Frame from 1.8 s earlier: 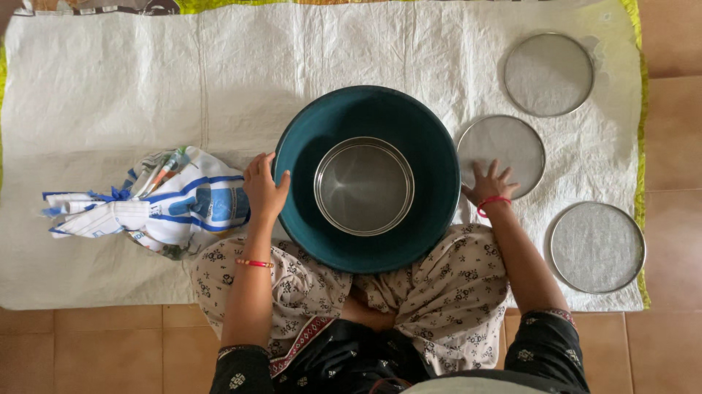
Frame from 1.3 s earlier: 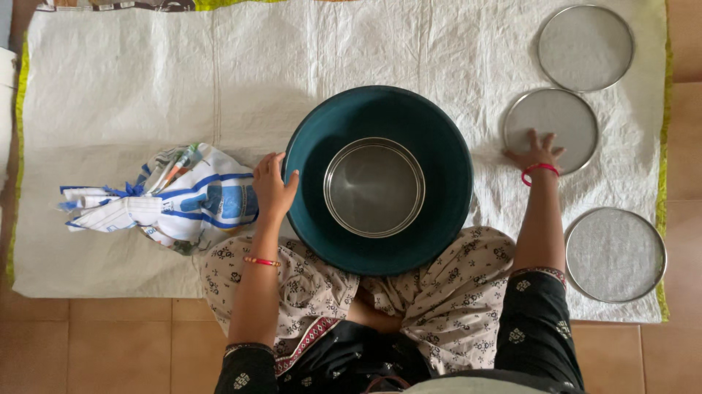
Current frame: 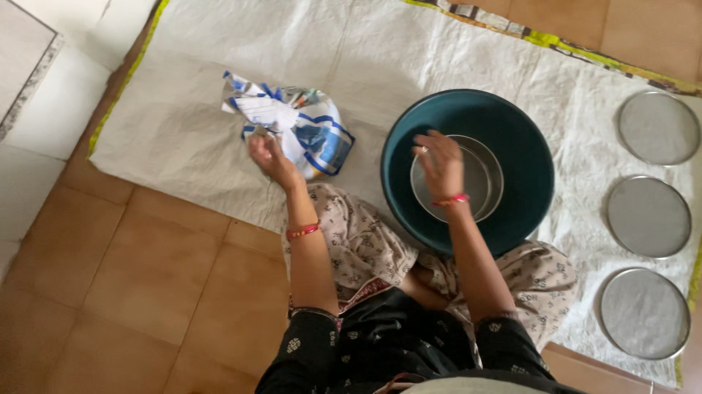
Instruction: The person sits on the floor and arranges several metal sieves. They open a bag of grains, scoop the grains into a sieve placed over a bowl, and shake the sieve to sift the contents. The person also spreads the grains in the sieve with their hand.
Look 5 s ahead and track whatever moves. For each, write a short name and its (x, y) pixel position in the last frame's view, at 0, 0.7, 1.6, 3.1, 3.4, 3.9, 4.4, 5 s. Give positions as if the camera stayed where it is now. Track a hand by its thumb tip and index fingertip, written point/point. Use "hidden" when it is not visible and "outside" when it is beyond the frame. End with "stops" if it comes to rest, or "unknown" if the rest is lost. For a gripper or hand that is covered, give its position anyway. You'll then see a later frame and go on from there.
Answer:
white and blue grain bag: (298, 129) (293, 120) (295, 120) (315, 123) stops
left hand: (270, 135)/(252, 134) (281, 140)/(282, 139) (268, 141)/(278, 143) (257, 146)/(270, 146) (257, 146)/(268, 146) (283, 153)/(277, 156) (300, 165)/(284, 166) (289, 167)/(290, 181)
right hand: (418, 149)/(420, 141) (309, 134)/(311, 125) (305, 167)/(304, 162) (371, 139)/(370, 130) stops

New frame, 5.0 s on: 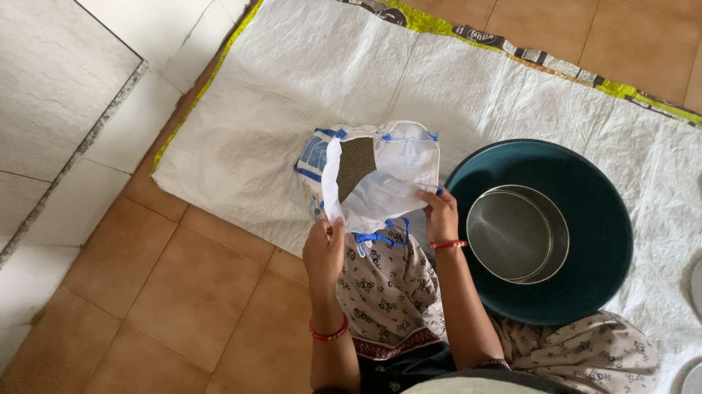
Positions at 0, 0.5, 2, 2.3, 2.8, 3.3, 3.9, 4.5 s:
white and blue grain bag: (371, 175) (370, 175) (362, 176) (361, 186) (355, 180) (357, 176) (371, 179) (366, 179)
left hand: (339, 220)/(338, 232) (332, 216)/(345, 223) (297, 199)/(315, 202) (286, 201)/(307, 197) (274, 211)/(257, 205) (335, 153)/(337, 145) (344, 151)/(337, 119) (325, 183)/(318, 162)
right hand: (422, 193)/(421, 184) (428, 182)/(422, 178) (430, 132)/(430, 139) (422, 124)/(414, 134) (451, 120)/(453, 112) (398, 178)/(414, 154) (432, 207)/(445, 176) (430, 173)/(440, 145)

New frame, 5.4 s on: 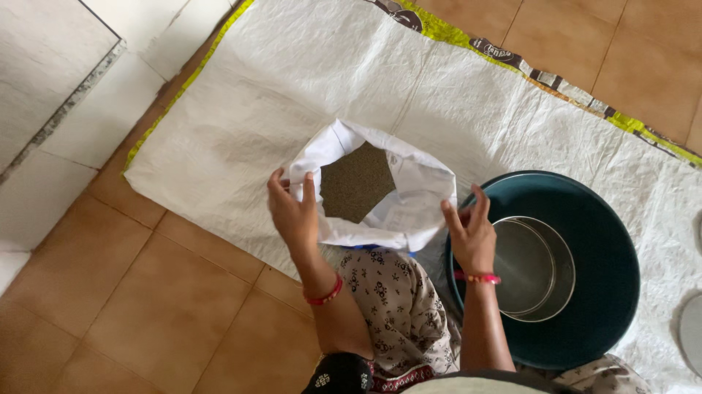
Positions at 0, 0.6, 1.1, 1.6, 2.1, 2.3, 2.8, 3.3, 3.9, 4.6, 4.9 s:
white and blue grain bag: (367, 188) (369, 178) (363, 178) (367, 185) (369, 192) (369, 195) (364, 189) (386, 193) (389, 199) (398, 192) (398, 192)
left hand: (307, 174)/(285, 173) (313, 198)/(281, 201) (339, 190)/(339, 197) (326, 195)/(338, 189) (318, 189)/(312, 185) (335, 177)/(332, 167) (317, 165)/(314, 153) (340, 163)/(338, 143) (346, 173)/(348, 148) (353, 159)/(351, 159) (352, 154)/(358, 148)
right hand: (448, 204)/(473, 189) (412, 217)/(417, 189) (395, 217)/(387, 202) (403, 203)/(391, 192) (415, 212)/(445, 198) (387, 208)/(393, 176) (387, 219)/(381, 213) (410, 227)/(404, 217) (405, 230)/(416, 236) (383, 155)/(382, 149) (383, 153)/(376, 151)

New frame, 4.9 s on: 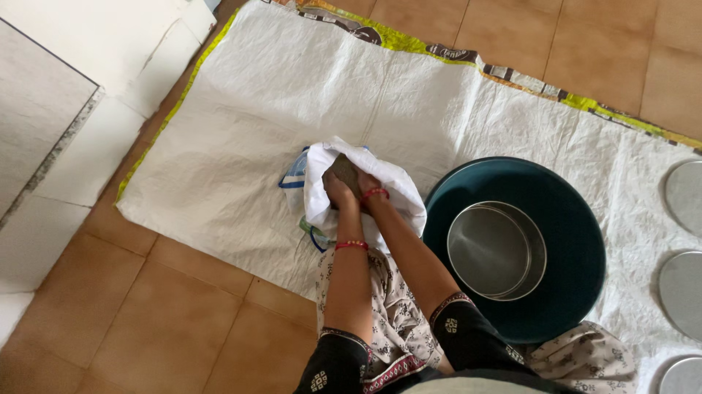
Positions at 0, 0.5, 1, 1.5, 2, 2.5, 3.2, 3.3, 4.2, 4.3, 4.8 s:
left hand: (326, 163)/(333, 157) (327, 174)/(337, 163) (326, 171)/(338, 158) (329, 171)/(341, 157) (328, 172)/(341, 157) (331, 173)/(344, 160) (392, 183)/(406, 172) (416, 189)/(431, 180) (488, 223)/(480, 204) (494, 228)/(487, 212) (429, 189)/(433, 178)
right hand: (357, 158)/(351, 157) (365, 162)/(355, 157) (370, 161)/(357, 154) (371, 161)/(357, 153) (370, 162)/(358, 153) (373, 163)/(359, 156) (439, 180)/(428, 175) (464, 189)/(452, 183) (499, 227)/(499, 221) (504, 226)/(504, 219) (473, 218)/(477, 208)

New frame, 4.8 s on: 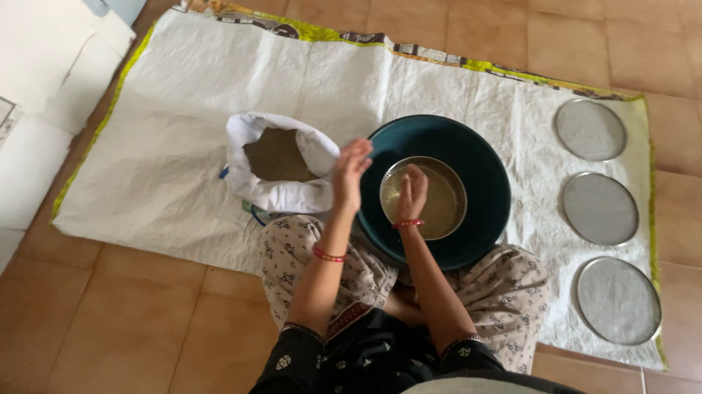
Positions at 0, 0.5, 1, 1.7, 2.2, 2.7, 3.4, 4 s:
left hand: (358, 150)/(362, 142) (252, 141)/(257, 140) (265, 150)/(271, 148) (267, 160)/(278, 149) (266, 159)/(277, 148) (268, 159)/(280, 147) (377, 165)/(389, 157) (424, 183)/(419, 181)
right hand: (406, 176)/(408, 167) (284, 158)/(285, 150) (292, 142)/(287, 141) (302, 149)/(292, 148) (301, 147)/(292, 145) (307, 148)/(294, 145) (418, 165)/(406, 160) (430, 186)/(421, 186)

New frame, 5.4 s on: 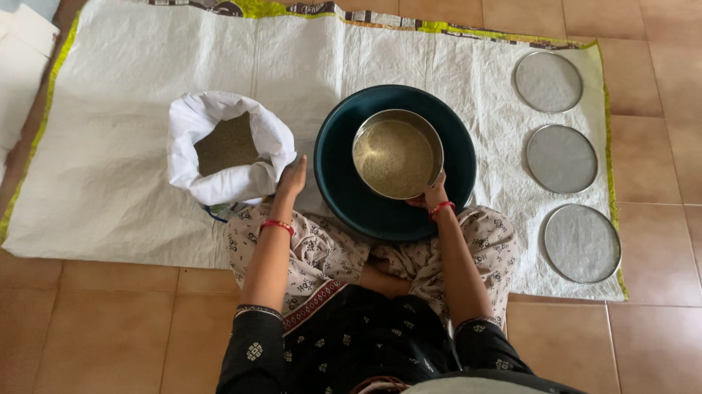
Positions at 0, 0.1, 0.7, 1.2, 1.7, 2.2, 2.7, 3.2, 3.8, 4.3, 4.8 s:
deep steel sieve: (398, 154) (388, 164) (383, 172) (399, 139) (410, 138) (413, 131) (414, 124) (412, 130) (375, 174) (382, 181) (384, 179)
large teal plastic bowl: (395, 163) (395, 163) (395, 163) (390, 168) (391, 167) (392, 166) (392, 167) (392, 168) (385, 171) (385, 182) (385, 182)
left hand: (306, 154)/(291, 160) (305, 156)/(290, 163) (296, 152)/(279, 149) (321, 168)/(315, 162) (323, 169)/(317, 161) (323, 170)/(316, 161) (322, 170)/(314, 160) (321, 174)/(313, 162) (319, 173)/(308, 158) (313, 167)/(327, 169) (309, 169)/(327, 175)
right hand: (421, 184)/(436, 166) (419, 187)/(433, 167) (414, 189)/(429, 168) (429, 173)/(440, 153) (438, 173)/(447, 153) (440, 170)/(450, 149) (442, 165)/(447, 141) (441, 168)/(450, 148) (406, 191)/(415, 179) (410, 209)/(421, 193) (408, 211)/(418, 195)

